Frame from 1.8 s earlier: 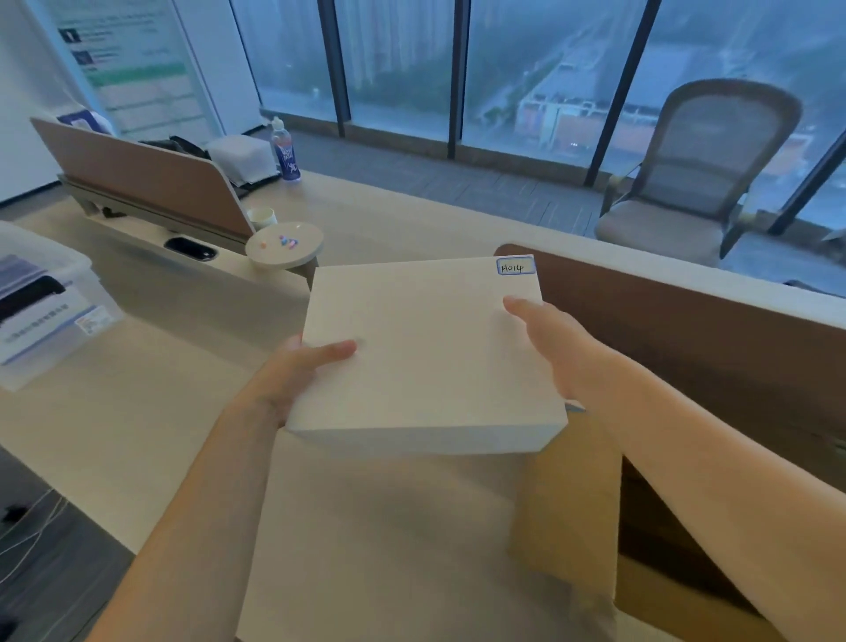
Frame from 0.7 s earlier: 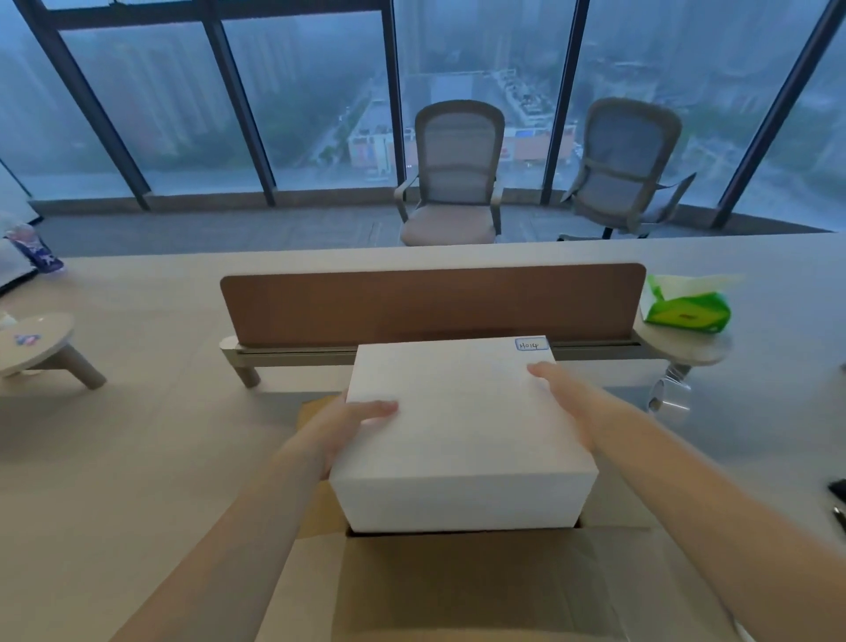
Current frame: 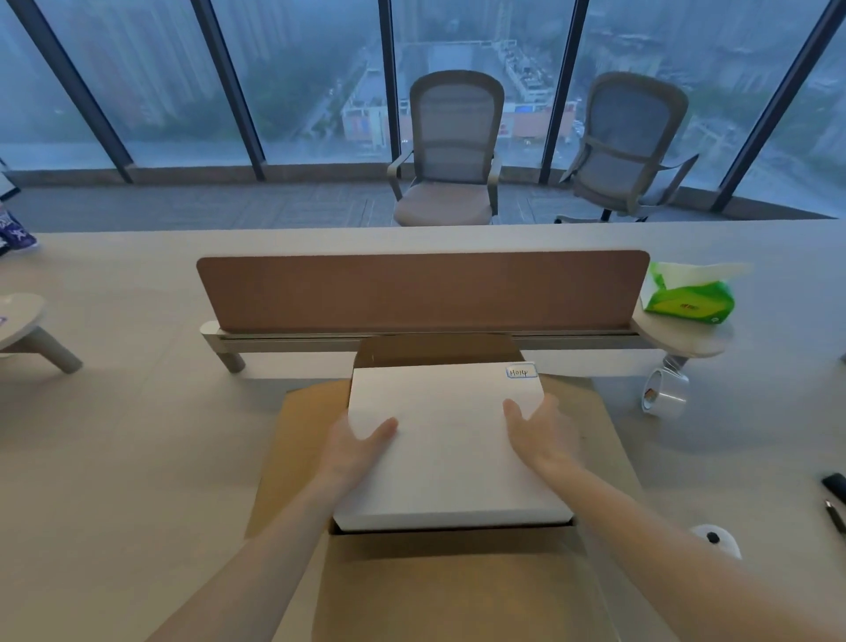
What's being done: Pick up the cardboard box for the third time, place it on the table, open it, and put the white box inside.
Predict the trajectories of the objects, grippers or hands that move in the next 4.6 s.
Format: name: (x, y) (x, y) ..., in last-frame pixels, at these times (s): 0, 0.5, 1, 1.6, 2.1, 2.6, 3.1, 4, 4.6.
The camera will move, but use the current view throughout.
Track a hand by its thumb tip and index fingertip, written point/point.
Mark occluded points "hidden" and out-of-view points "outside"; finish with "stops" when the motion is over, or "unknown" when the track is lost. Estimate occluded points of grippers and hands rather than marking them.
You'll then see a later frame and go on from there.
brown cardboard box: (449, 540) (449, 540) (449, 540) (453, 514) (462, 517) (453, 499) (447, 475) (443, 466) (448, 456)
left hand: (398, 417)/(384, 415) (398, 428)/(357, 414) (389, 424)/(372, 442) (280, 409)/(262, 436) (381, 400)/(388, 425) (319, 533)/(367, 484) (321, 562)/(361, 514) (350, 435)/(325, 425) (345, 428)/(354, 447)
right hand: (510, 397)/(538, 403) (494, 425)/(526, 403) (475, 430)/(496, 425) (574, 403)/(605, 400) (542, 357)/(527, 394) (511, 444)/(506, 462) (589, 490)/(560, 484) (538, 465)/(579, 500) (532, 431)/(560, 458)

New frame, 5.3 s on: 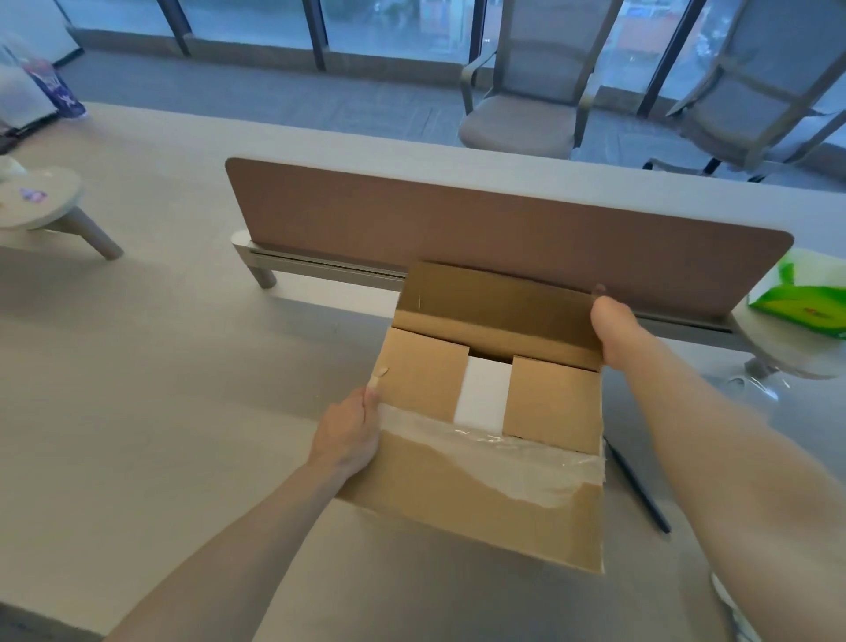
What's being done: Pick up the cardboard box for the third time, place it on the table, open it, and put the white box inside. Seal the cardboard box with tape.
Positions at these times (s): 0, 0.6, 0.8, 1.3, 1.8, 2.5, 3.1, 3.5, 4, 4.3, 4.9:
brown cardboard box: (482, 430) (478, 444) (479, 443) (470, 443) (475, 434) stops
roll of clear tape: (748, 397) (748, 397) (748, 397) (748, 397) (748, 397) (748, 397) (748, 397) (739, 408) (737, 408) (737, 398) (737, 441)
left hand: (371, 384)/(372, 394) (372, 381)/(362, 363) (392, 377)/(349, 363) (406, 393)/(400, 349) (430, 386)/(409, 343) (607, 381)/(612, 407) (712, 470)/(670, 463) (710, 466)/(661, 470) (711, 467)/(658, 472) (701, 465)/(654, 473) (715, 419)/(686, 399)
right hand: (599, 285)/(605, 312) (594, 423)/(602, 410) (587, 437)/(619, 426) (505, 435)/(525, 381) (507, 425)/(525, 373) (665, 490)/(663, 456) (823, 358)/(830, 378) (786, 354)/(780, 363) (789, 364)/(776, 366) (793, 368)/(793, 363) (732, 389)/(728, 404)

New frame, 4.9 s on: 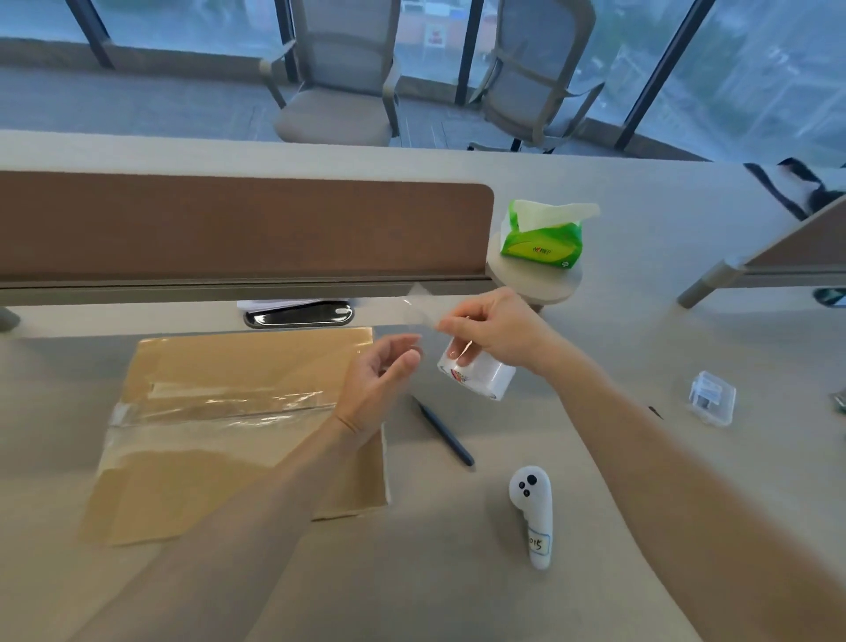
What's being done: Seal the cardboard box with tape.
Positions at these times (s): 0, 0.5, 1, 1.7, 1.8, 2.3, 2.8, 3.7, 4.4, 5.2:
brown cardboard box: (238, 426) (238, 426) (238, 426) (238, 426) (238, 426) (238, 426) (238, 426) (238, 426) (263, 435) (273, 428)
roll of clear tape: (477, 369) (351, 394) (290, 365) (216, 399) (205, 402) (213, 408) (186, 411) (194, 409) (295, 396) (407, 394)
left hand: (422, 355)/(422, 344) (208, 379)/(221, 393) (129, 359)/(159, 374) (47, 398)/(65, 417) (49, 407)/(67, 423) (106, 424)/(128, 434) (142, 421)/(127, 424) (149, 448)/(165, 418) (184, 412)/(144, 375) (195, 416)/(142, 380)
right hand: (443, 325)/(445, 339) (249, 391)/(245, 385) (258, 399)/(185, 342) (117, 393)/(127, 378) (99, 418)/(96, 380) (105, 430)/(101, 416) (104, 428)/(104, 416) (116, 426)/(92, 382) (251, 407)/(232, 341) (419, 403)/(400, 364)

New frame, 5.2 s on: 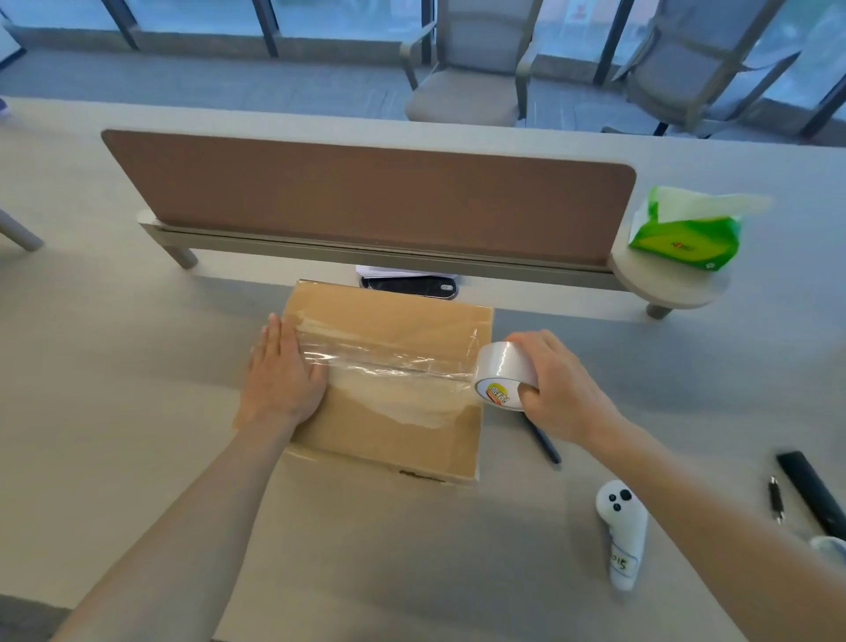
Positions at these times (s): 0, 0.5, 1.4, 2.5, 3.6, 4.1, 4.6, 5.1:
brown cardboard box: (377, 381) (380, 379) (365, 378) (366, 365) (377, 367) (395, 359) (399, 358) (402, 359)
roll of clear tape: (505, 376) (512, 378) (511, 376) (506, 370) (523, 379) (520, 392) (528, 400) (563, 409)
left hand: (317, 357)/(281, 319) (332, 355)/(299, 308) (360, 288)/(361, 288) (446, 306)/(426, 292) (492, 314)/(473, 302) (499, 331)/(472, 304) (498, 340)/(473, 304) (491, 339)/(470, 299)
right hand: (518, 386)/(505, 344) (532, 396)/(522, 353) (515, 387)/(521, 359) (519, 389)/(509, 342) (541, 395)/(534, 350) (540, 408)/(530, 371) (554, 417)/(543, 390) (600, 420)/(580, 399)

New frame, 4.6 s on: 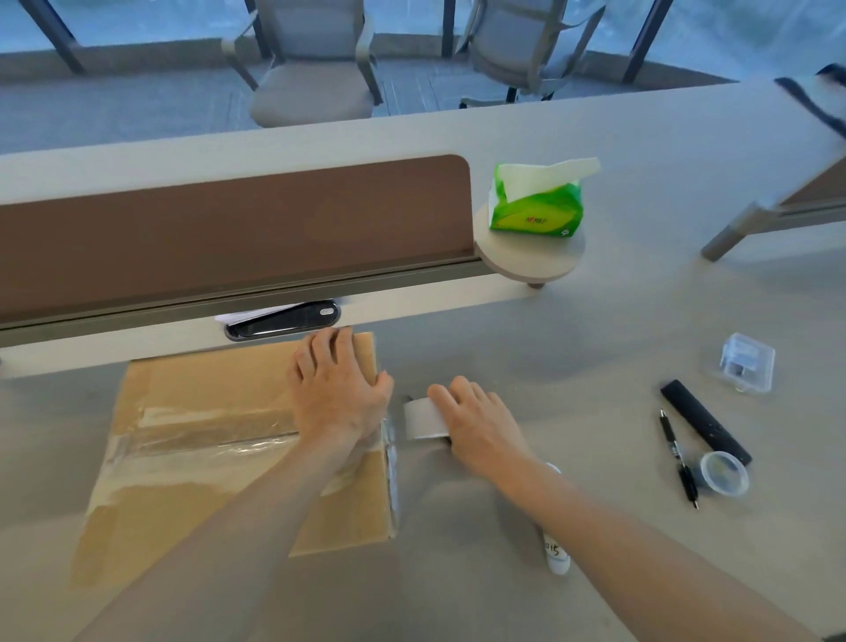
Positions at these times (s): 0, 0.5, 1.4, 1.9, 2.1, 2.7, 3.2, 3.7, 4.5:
brown cardboard box: (242, 450) (234, 447) (173, 472) (213, 472) stops
roll of clear tape: (430, 418) (469, 414) (426, 411) (439, 408) (448, 408) (452, 403) (449, 399) (430, 398) (426, 309)
dark pen-shaped cutter: (453, 444) (453, 444) (453, 444) (453, 444) (453, 444) (473, 459) (412, 439) (389, 433) (412, 399)
left hand: (382, 366)/(347, 333) (374, 368)/(341, 328) (313, 368)/(287, 347) (437, 404)/(429, 402) (432, 407)/(428, 409) (433, 400)/(431, 400) (434, 397)/(431, 395) (428, 394)/(416, 391) (417, 310)/(412, 313)
right hand: (460, 426)/(441, 404) (504, 414)/(482, 398) (459, 418)/(446, 401) (461, 407)/(452, 385) (452, 423)/(494, 393) (498, 492)/(494, 484) (423, 462)/(427, 460) (424, 479)/(410, 436) (416, 418)/(428, 407)

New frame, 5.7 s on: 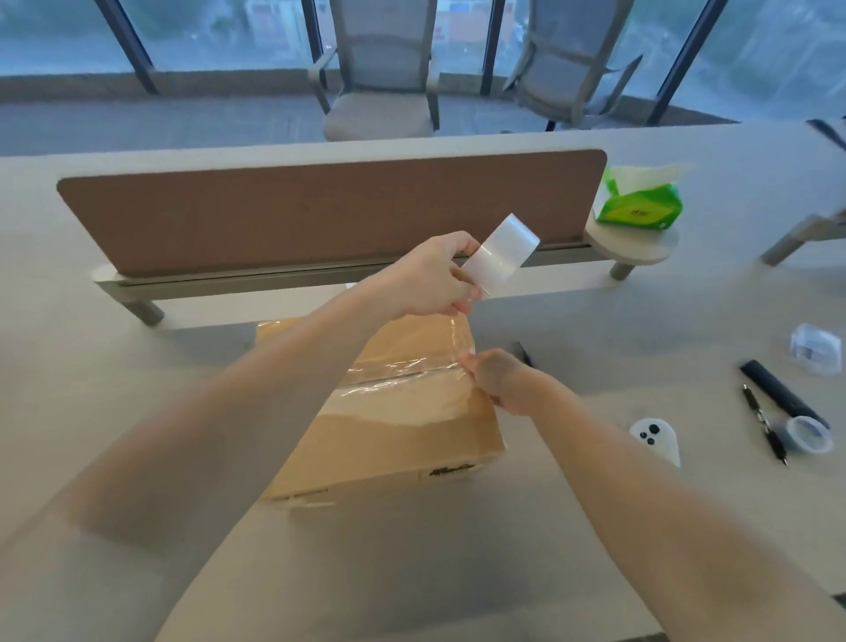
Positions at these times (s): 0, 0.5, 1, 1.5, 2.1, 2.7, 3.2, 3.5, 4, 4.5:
roll of clear tape: (501, 254) (567, 260) (708, 280) (640, 290) (627, 315) stops
left hand: (475, 294)/(485, 272) (532, 309)/(549, 280) (660, 249)/(647, 252) (651, 230)/(652, 237) (653, 255)/(639, 238) (655, 275)/(633, 250) (475, 336)/(454, 310) (311, 367)/(275, 356) (294, 376)/(280, 403) (305, 374)/(295, 406)
right hand: (458, 350)/(459, 373) (568, 306)/(564, 251) (720, 298)/(739, 287) (623, 310)/(638, 303) (615, 325)/(635, 331) (629, 342)/(660, 326) (501, 325)/(517, 323) (429, 355)/(459, 340) (443, 346)/(465, 363) (419, 348)/(467, 339)

